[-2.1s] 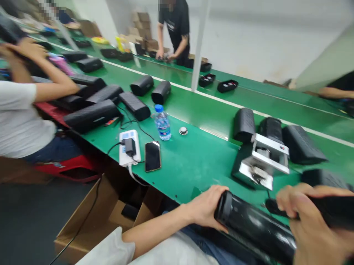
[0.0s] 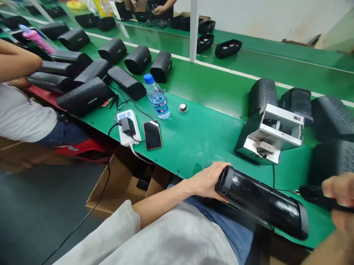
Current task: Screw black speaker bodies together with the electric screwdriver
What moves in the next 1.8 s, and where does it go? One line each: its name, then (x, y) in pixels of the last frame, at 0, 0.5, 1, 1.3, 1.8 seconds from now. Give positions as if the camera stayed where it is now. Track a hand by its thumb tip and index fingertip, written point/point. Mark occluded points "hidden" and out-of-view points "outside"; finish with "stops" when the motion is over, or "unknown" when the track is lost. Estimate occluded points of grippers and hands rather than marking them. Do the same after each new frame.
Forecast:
black speaker body: (261, 202) (264, 204) (259, 196) (257, 198) (253, 197)
left hand: (232, 207)/(235, 167) (232, 209)/(235, 167) (229, 204)/(234, 167) (227, 197)/(234, 167) (226, 196)/(234, 166)

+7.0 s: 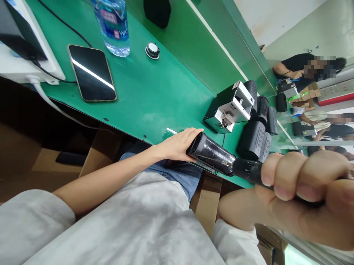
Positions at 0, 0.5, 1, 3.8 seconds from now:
black speaker body: (216, 156) (202, 150) (210, 154) (213, 154)

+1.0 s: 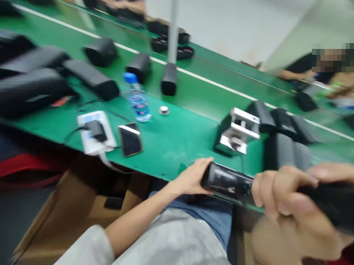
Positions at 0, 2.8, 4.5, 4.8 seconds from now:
black electric screwdriver: (321, 200) outside hidden outside
left hand: (215, 197)/(216, 159) (213, 192)/(215, 157) (211, 187)/(214, 156) (211, 189)/(214, 157)
right hand: (296, 182)/outside (334, 165)/outside unknown

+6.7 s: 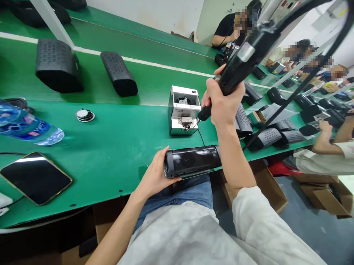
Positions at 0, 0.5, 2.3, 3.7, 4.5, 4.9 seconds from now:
black electric screwdriver: (238, 66) hidden (300, 168) (228, 156) (242, 171) outside
black speaker body: (194, 161) (189, 160) (147, 132) (188, 78) stops
black speaker body: (119, 74) (119, 74) (119, 74) (135, 77) (153, 146) (189, 150)
left hand: (178, 175)/(170, 146) (179, 173)/(169, 146) (132, 147)/(112, 120) (154, 77)/(149, 81) (161, 169)/(156, 140) (180, 168)/(189, 148)

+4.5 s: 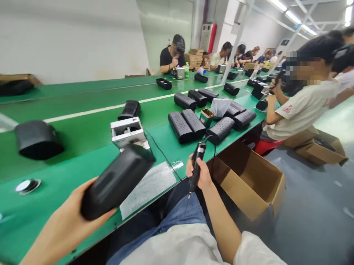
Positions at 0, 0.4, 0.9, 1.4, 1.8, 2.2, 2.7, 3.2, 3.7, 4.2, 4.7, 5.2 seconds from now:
black electric screwdriver: (196, 168) (237, 153) (123, 97) (104, 99) (55, 116) (52, 121) (79, 147) (81, 97) (107, 95) (92, 109) (102, 120) (119, 132)
black speaker body: (118, 182) (155, 170) (157, 180) (156, 180) (155, 180) (152, 182) (156, 181) (158, 180) (157, 182) stops
left hand: (111, 204)/(100, 177) (141, 193)/(143, 169) (141, 203)/(120, 177) (142, 202)/(118, 175) (143, 203)/(119, 175) (143, 204)/(121, 176) (143, 205)/(126, 180) stops
right hand: (198, 156)/(190, 157) (243, 158)/(231, 146) (100, 102)/(116, 102) (88, 110)/(106, 107) (36, 122)/(53, 117) (34, 148)/(42, 137) (52, 162)/(76, 160) (56, 115)/(73, 103) (83, 105)/(105, 104) (81, 119)/(92, 113) (89, 138)/(99, 132) (102, 149)/(110, 143)

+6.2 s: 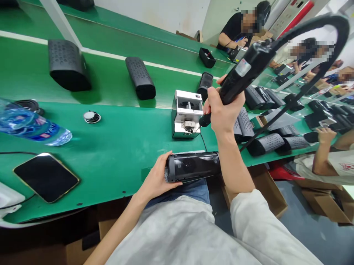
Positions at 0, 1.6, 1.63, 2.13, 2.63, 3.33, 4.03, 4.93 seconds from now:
black electric screwdriver: (239, 77) (280, 107) (285, 106) (281, 81) (235, 75) (286, 100) (251, 122) (243, 73)
right hand: (213, 80)/(220, 84) (253, 105)/(270, 96) (254, 98)/(268, 92) (241, 72)/(257, 71) (207, 79)/(217, 82) (245, 100)/(258, 97) (220, 126)/(232, 123) (219, 70)/(226, 77)

